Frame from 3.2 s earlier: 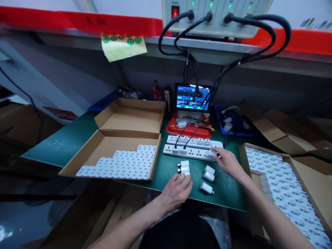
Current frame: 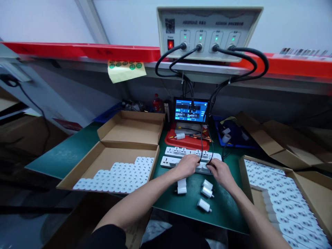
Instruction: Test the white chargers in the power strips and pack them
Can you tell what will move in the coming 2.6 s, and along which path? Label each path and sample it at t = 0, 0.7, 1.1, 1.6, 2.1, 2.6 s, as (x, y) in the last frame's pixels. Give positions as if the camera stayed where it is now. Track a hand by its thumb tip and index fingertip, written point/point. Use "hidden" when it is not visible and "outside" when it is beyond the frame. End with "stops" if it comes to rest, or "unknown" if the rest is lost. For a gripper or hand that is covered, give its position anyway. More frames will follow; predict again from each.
white charger: (174, 163) (176, 161) (176, 158) (162, 160) hidden hidden
white charger: hidden (181, 163) (180, 160) (165, 162) hidden hidden
left hand: (198, 164)/(198, 166) (173, 163)/(176, 158) (174, 161)/(177, 156) (166, 163)/(164, 151) (135, 153)/(133, 159) (185, 197)/(189, 191)
right hand: (208, 165)/(208, 168) (185, 164)/(182, 160) (180, 162)/(183, 155) (184, 170)/(185, 161) unknown

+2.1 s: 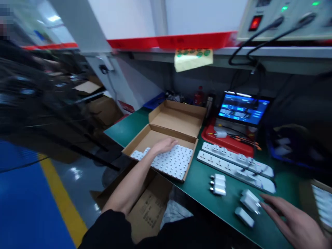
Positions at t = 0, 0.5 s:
left hand: (178, 142)/(175, 147) (225, 203)/(230, 198)

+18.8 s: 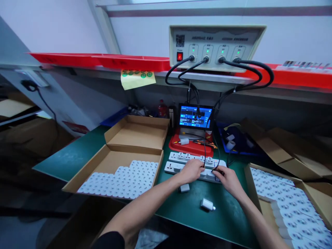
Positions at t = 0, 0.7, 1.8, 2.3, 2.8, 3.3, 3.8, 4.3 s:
white charger: (185, 187) (185, 187) (185, 187) (185, 187) (185, 187) (180, 175) (175, 164) (180, 166)
white charger: (208, 204) (208, 204) hidden hidden (198, 185) (188, 168) (186, 166) (185, 167)
left hand: (204, 169)/(202, 172) (196, 172)/(194, 163) (176, 163)/(175, 153) (113, 158)/(113, 160) (155, 170)/(151, 165) (184, 196)/(186, 192) (174, 166)/(177, 162) (175, 169)/(177, 168)
right hand: (213, 171)/(214, 175) (214, 171)/(216, 170) (178, 165)/(179, 157) unknown

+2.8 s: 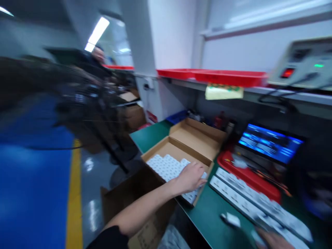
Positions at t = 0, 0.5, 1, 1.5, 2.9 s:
black test cable: (288, 202) (288, 202) (288, 202) (288, 202) (242, 175)
black test cable: (313, 219) (313, 219) (313, 219) (313, 219) (269, 189)
white charger: (233, 220) (231, 204) (229, 189) (233, 195) (231, 198)
white charger: (258, 237) (243, 203) (240, 199) (241, 201) (244, 207)
left hand: (208, 182)/(205, 175) (233, 236)/(236, 232) (228, 191)/(231, 188) (227, 194)/(229, 195) (233, 189)/(232, 192)
right hand: (255, 228)/(251, 218) (249, 208)/(243, 200) (249, 208)/(243, 201) (252, 213)/(242, 199) (248, 200)/(247, 204)

